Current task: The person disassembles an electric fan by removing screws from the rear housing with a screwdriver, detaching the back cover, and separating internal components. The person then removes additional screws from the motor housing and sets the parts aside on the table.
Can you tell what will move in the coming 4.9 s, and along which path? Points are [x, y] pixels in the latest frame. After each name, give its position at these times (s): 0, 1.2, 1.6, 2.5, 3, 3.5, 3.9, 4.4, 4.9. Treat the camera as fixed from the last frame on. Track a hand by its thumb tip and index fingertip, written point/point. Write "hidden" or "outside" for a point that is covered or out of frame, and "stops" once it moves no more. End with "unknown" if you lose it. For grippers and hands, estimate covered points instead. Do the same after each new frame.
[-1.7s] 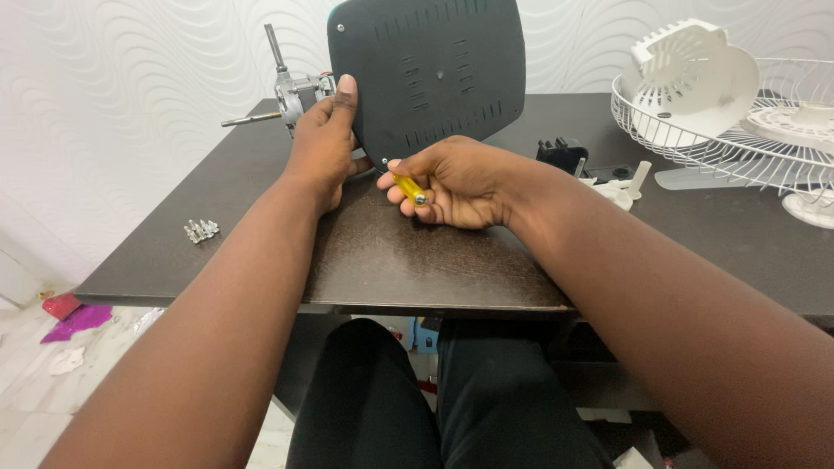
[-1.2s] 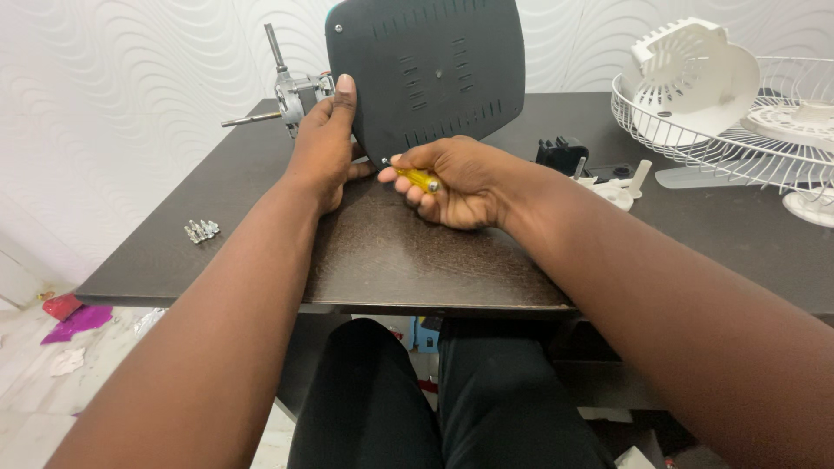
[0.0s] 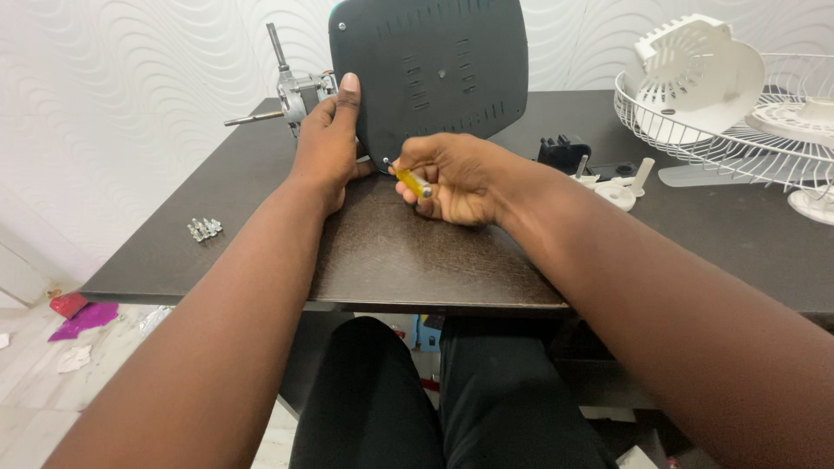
yellow-handled screwdriver: [412, 181] [415, 190] [422, 191] [416, 193] [417, 197] [425, 190] [421, 189] [424, 185] [416, 181]
right hand: [401, 160]/[400, 170] [399, 145]/[398, 155] [392, 146]/[407, 162] [406, 170]/[403, 173] [406, 173]/[404, 177] [387, 171]/[400, 170] [404, 163]/[406, 169] [411, 159]/[410, 172] [403, 153]/[402, 169]

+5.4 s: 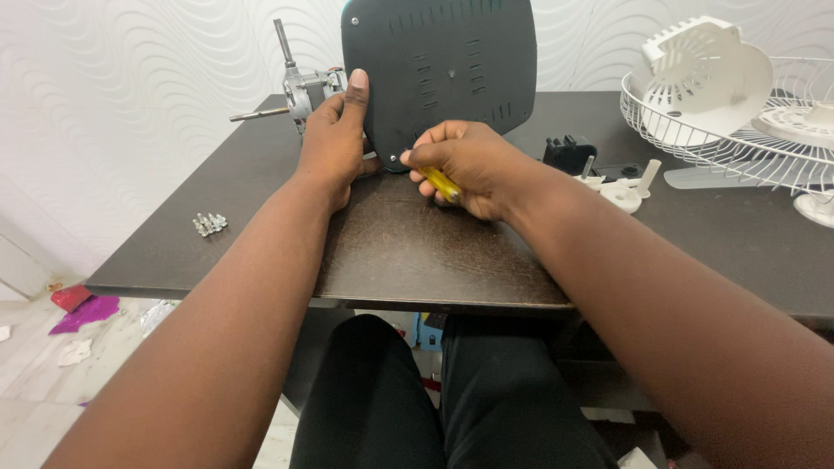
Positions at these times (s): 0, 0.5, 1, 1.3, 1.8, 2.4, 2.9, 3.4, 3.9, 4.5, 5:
yellow-handled screwdriver: [435, 179] [432, 175] [434, 177] [434, 178] [426, 179] [423, 172] [414, 189] [411, 189] [415, 168] [432, 184] [418, 139]
right hand: [404, 154]/[416, 152] [411, 142]/[405, 151] [418, 152]/[414, 161] [418, 150]/[415, 162] [412, 152]/[411, 165] [412, 151]/[400, 156] [398, 162]/[406, 163] [413, 162]/[399, 165] [408, 147]/[403, 154] [405, 150]/[403, 152] [394, 162]/[414, 166]

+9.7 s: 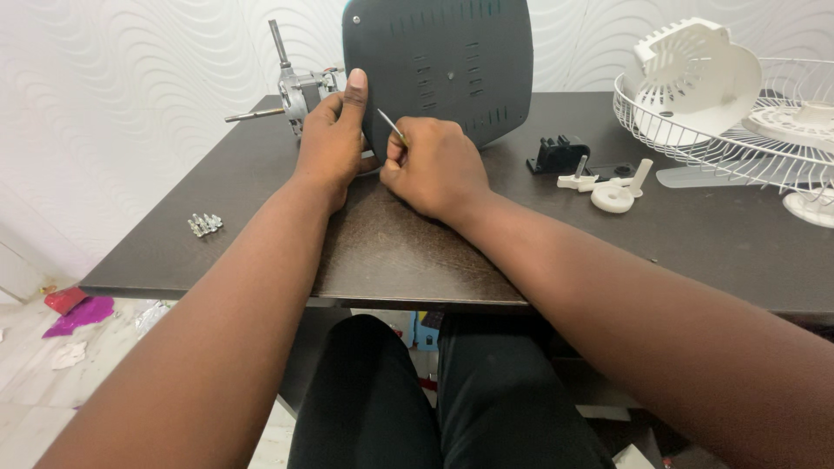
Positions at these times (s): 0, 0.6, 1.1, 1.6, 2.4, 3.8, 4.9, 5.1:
yellow-handled screwdriver: [401, 137] [421, 131] [408, 134] [400, 145] [398, 147] [428, 115] [423, 68] [422, 55]
small silver screw: hidden [384, 147] [371, 154] [303, 183] [200, 228] hidden hidden hidden
small silver screw: [356, 20] [365, 13] [370, 9] hidden hidden hidden [366, 39] [367, 38]
left hand: [355, 72]/[373, 102] [370, 107]/[347, 104] [367, 156]/[366, 159] [312, 186]/[307, 186] [201, 238]/[189, 240] [339, 105]/[318, 97] [399, 98]/[387, 95] [401, 102]/[375, 76]
right hand: [391, 162]/[401, 162] [383, 155]/[396, 145] [365, 159]/[385, 144] [363, 173]/[379, 155] [366, 177]/[380, 164] [420, 122]/[419, 122] [413, 75]/[417, 58] [418, 57]/[428, 47]

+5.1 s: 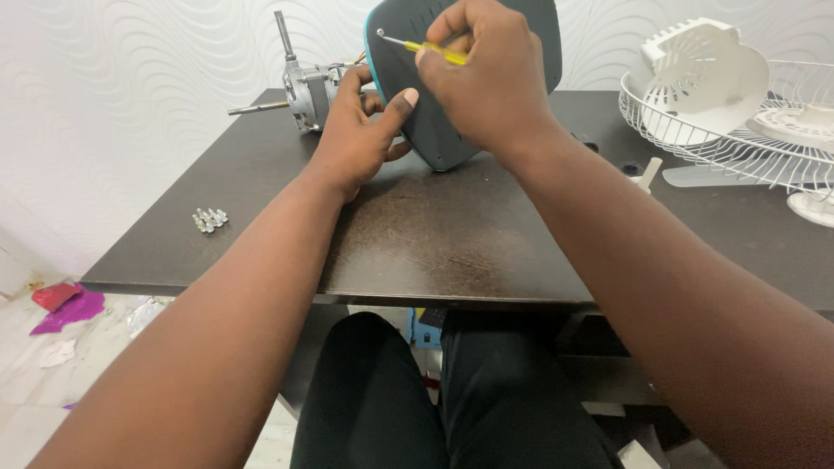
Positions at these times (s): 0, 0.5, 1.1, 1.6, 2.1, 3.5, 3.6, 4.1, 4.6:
dark gray fan base with teal rim: [464, 70] [455, 77] [451, 88] stops
yellow-handled screwdriver: [433, 51] [412, 36] [409, 29] [402, 20] hidden [406, 15] [416, 12] stops
small silver screw: [380, 33] [383, 31] [387, 27] [389, 22] hidden [395, 16] stops
left hand: [410, 98]/[383, 72] [414, 96]/[389, 67] [414, 93]/[388, 63] [411, 94]/[390, 50] [412, 92]/[389, 47] stops
right hand: [429, 52]/[439, 42] [429, 31]/[435, 48] [427, 23]/[448, 51] [430, 20]/[440, 36] unknown

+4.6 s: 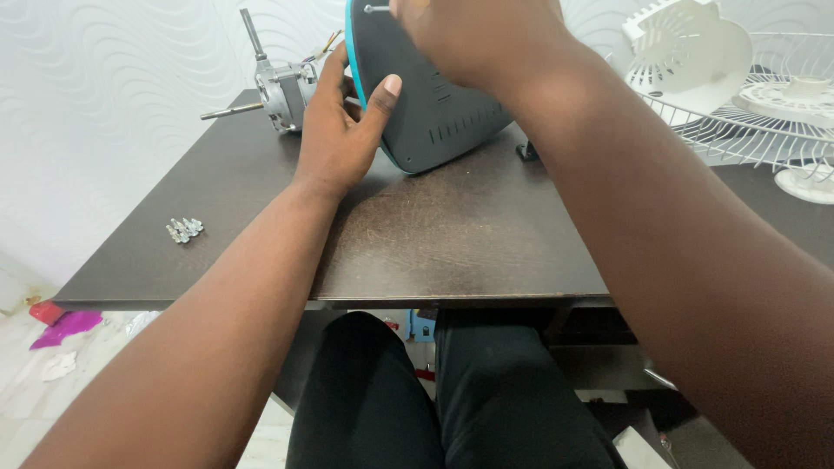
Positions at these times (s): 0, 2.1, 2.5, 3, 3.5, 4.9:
dark gray fan base with teal rim: [430, 83] [433, 122] stops
yellow-handled screwdriver: [387, 9] [406, 14] [400, 13] [407, 15] stops
right hand: [416, 14]/[439, 27] [390, 40]/[395, 14] [393, 51]/[404, 25] [385, 54]/[391, 12] [388, 28]/[389, 15] [391, 61]/[400, 25]

